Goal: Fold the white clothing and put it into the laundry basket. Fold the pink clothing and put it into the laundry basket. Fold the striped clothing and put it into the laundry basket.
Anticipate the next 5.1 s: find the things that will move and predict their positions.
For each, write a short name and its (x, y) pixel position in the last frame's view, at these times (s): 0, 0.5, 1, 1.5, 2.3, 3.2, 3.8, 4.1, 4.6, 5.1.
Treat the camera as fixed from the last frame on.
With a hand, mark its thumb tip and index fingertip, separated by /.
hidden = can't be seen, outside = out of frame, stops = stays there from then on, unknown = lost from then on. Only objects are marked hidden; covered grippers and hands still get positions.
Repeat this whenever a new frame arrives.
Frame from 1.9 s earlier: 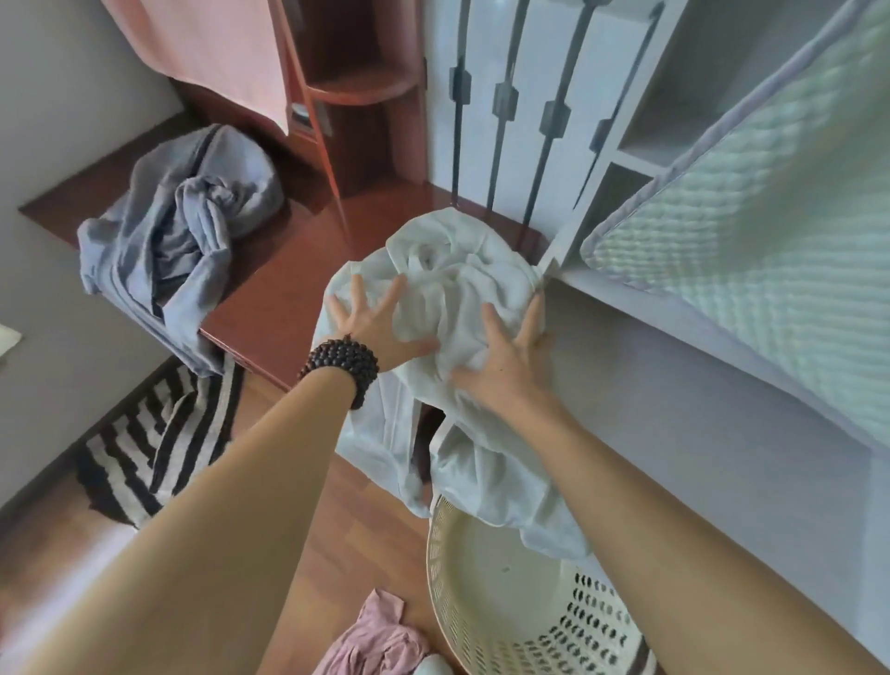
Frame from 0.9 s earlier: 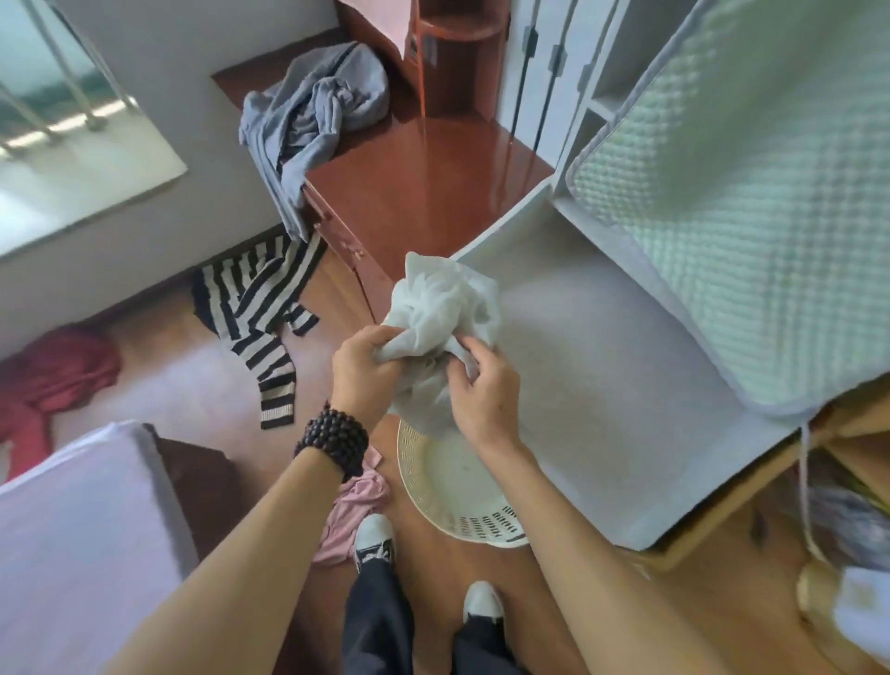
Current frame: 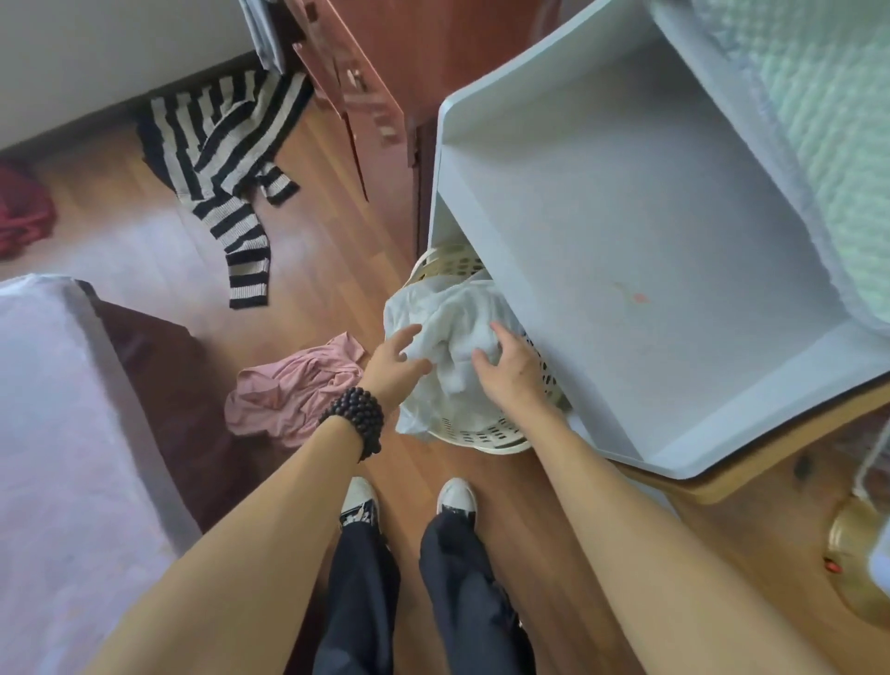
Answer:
white garment: (448, 348) (426, 368) stops
pink garment: (292, 392) (292, 392) (301, 396) (310, 416) (381, 287) (361, 300) stops
left hand: (428, 366)/(419, 326) (245, 384)/(243, 357) (292, 409)/(269, 372) (295, 414)/(299, 403) (349, 304)/(360, 278) (207, 199)/(201, 164) (34, 65)/(19, 37) (72, 47)/(60, 28) (192, 138)/(174, 111) (210, 165)/(208, 158)
right hand: (474, 351)/(492, 324) (292, 368)/(299, 343) (303, 396)/(294, 363) (320, 399)/(304, 392) (415, 316)/(404, 273) (251, 196)/(255, 162) (92, 61)/(91, 34) (133, 49)/(135, 30) (211, 135)/(199, 102) (228, 158)/(224, 150)

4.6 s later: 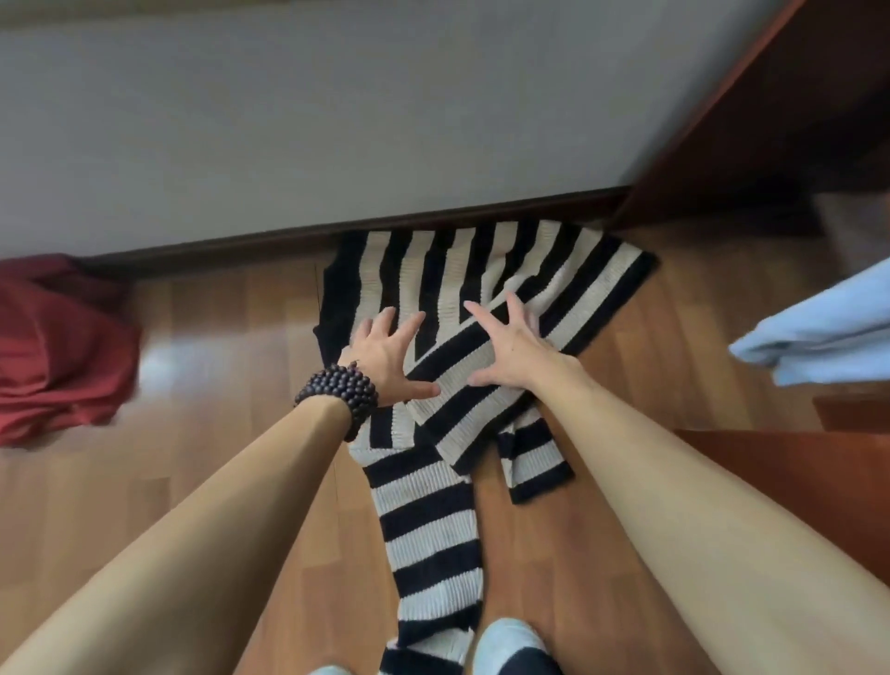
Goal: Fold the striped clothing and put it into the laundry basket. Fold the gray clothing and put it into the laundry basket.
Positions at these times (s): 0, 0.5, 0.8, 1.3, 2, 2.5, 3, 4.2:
black and white striped sweater: (452, 341) (449, 357) (448, 393) (599, 451) outside outside outside outside
left hand: (439, 391)/(418, 310) (427, 390)/(425, 367) (401, 400)/(413, 374) unknown
right hand: (473, 383)/(470, 302) (462, 381)/(457, 355) (456, 403)/(466, 389) unknown

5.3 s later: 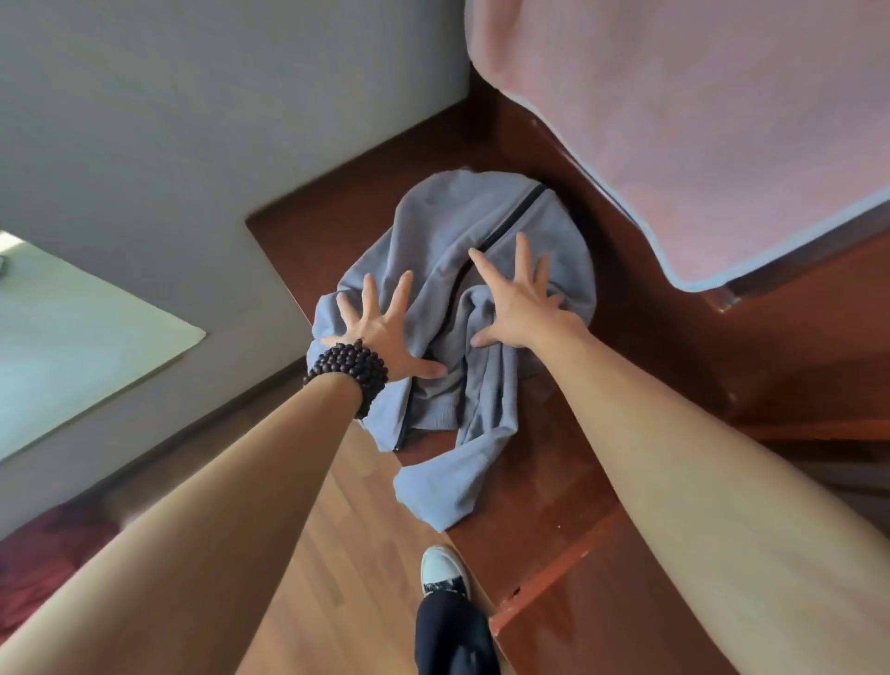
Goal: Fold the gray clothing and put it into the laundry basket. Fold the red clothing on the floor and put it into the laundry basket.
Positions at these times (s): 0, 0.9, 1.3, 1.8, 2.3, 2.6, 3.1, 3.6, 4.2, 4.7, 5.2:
gray zip jacket: (452, 313) (442, 391) outside hidden hidden hidden outside outside hidden hidden hidden
left hand: (444, 378)/(408, 273) (396, 393)/(411, 349) outside unknown
right hand: (475, 339)/(473, 249) (487, 378)/(470, 374) outside unknown

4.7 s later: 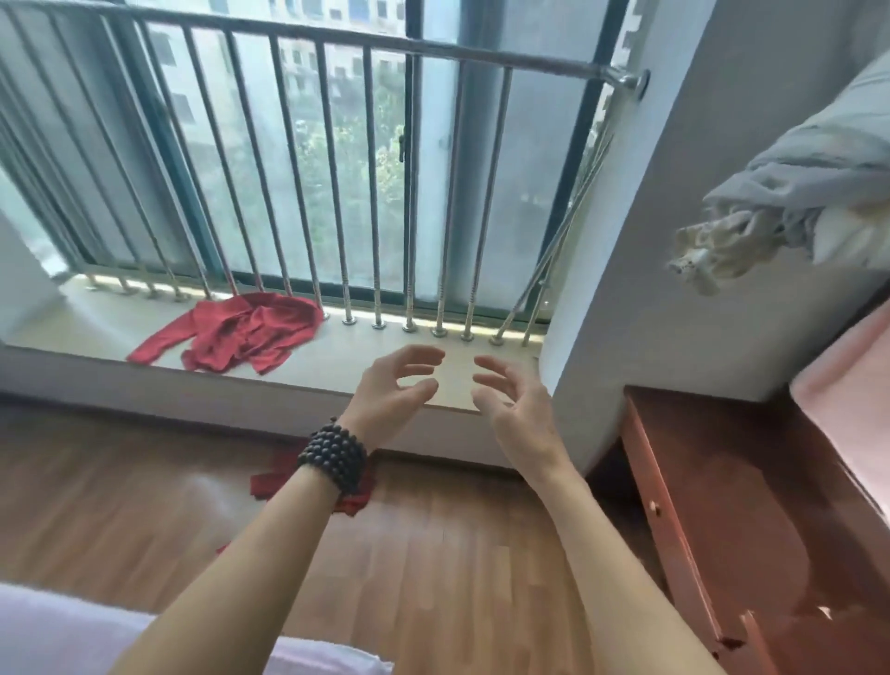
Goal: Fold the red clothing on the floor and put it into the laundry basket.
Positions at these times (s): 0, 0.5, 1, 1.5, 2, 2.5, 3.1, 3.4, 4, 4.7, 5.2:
red garment: (299, 480) (299, 480) (299, 480) (299, 480) (299, 480) (324, 488) (340, 401) (374, 315) (493, 238) (648, 466) outside
left hand: (435, 381)/(444, 356) (337, 306)/(339, 287) (298, 296)/(300, 276) (285, 368)/(287, 356) (323, 470)/(316, 447) (318, 478)/(320, 471) (327, 361)/(333, 367) (364, 277)/(365, 274) (477, 187)/(482, 183) (641, 375)/(658, 374) outside
right hand: (475, 385)/(473, 353) (374, 300)/(367, 279) (324, 283)/(314, 271) (317, 367)/(309, 362) (330, 461)/(330, 449) (337, 472)/(332, 470) (342, 361)/(341, 363) (378, 269)/(374, 271) (495, 186)/(486, 177) (650, 379)/(662, 373) outside

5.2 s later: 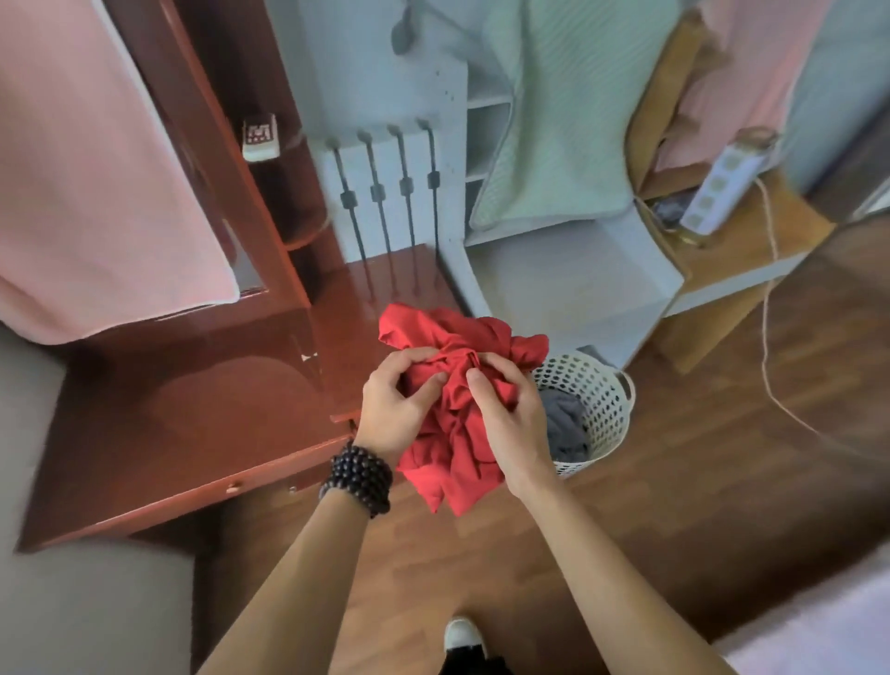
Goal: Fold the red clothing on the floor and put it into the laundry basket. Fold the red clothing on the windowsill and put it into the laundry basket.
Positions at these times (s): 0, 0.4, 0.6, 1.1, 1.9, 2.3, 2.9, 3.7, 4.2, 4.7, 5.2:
red garment: (455, 401) (577, 370) (612, 373) (621, 399) (540, 425) stops
left hand: (443, 375)/(442, 352) (580, 322)/(582, 308) (613, 320)/(624, 300) (637, 343)/(642, 334) (541, 328)/(539, 311) (358, 310)/(343, 279) outside unknown
right hand: (464, 371)/(469, 356) (606, 319)/(610, 310) (641, 329)/(646, 311) (658, 347)/(659, 338) (567, 314)/(554, 301) (393, 288)/(373, 267) outside unknown

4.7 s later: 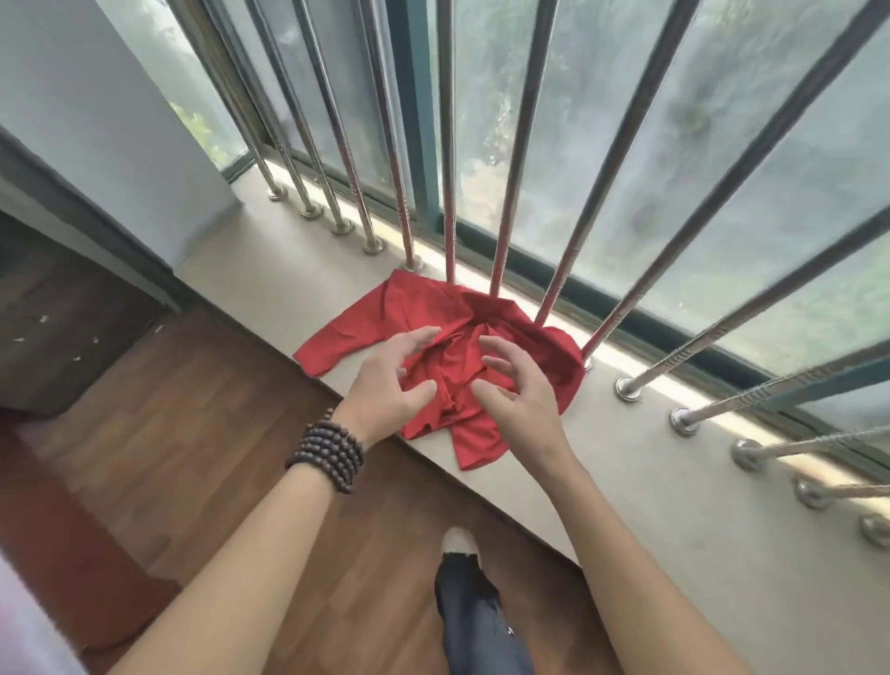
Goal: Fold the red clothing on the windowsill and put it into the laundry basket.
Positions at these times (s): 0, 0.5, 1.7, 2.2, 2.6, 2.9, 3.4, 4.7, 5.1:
red garment: (456, 362) (456, 362) (591, 336) outside hidden hidden hidden hidden outside
left hand: (432, 384)/(439, 330) (445, 381)/(441, 322) (619, 291)/(623, 281) unknown
right hand: (474, 382)/(474, 338) (459, 375)/(488, 331) (649, 296)/(639, 295) unknown

